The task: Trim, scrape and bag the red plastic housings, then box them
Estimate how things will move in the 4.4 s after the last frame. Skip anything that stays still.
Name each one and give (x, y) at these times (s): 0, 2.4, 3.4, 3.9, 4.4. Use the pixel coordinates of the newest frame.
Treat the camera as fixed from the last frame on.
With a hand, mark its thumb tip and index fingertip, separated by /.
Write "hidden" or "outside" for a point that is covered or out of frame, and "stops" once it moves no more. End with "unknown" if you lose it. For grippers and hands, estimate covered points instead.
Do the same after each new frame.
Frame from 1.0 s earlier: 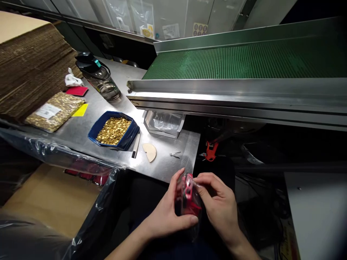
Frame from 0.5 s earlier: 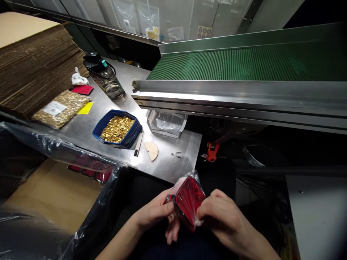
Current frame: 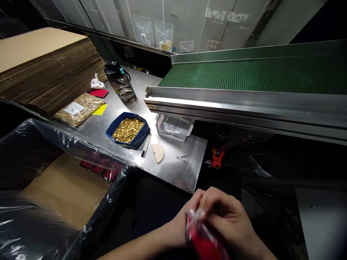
red plastic housing in clear bag: (205, 238) (89, 234) hidden hidden hidden
small brass inserts: hidden hidden hidden (118, 125) (190, 162)
left hand: (218, 237)/(211, 206) (101, 218)/(96, 215) (127, 133)/(122, 133) (125, 123)/(121, 125) (191, 159)/(187, 157)

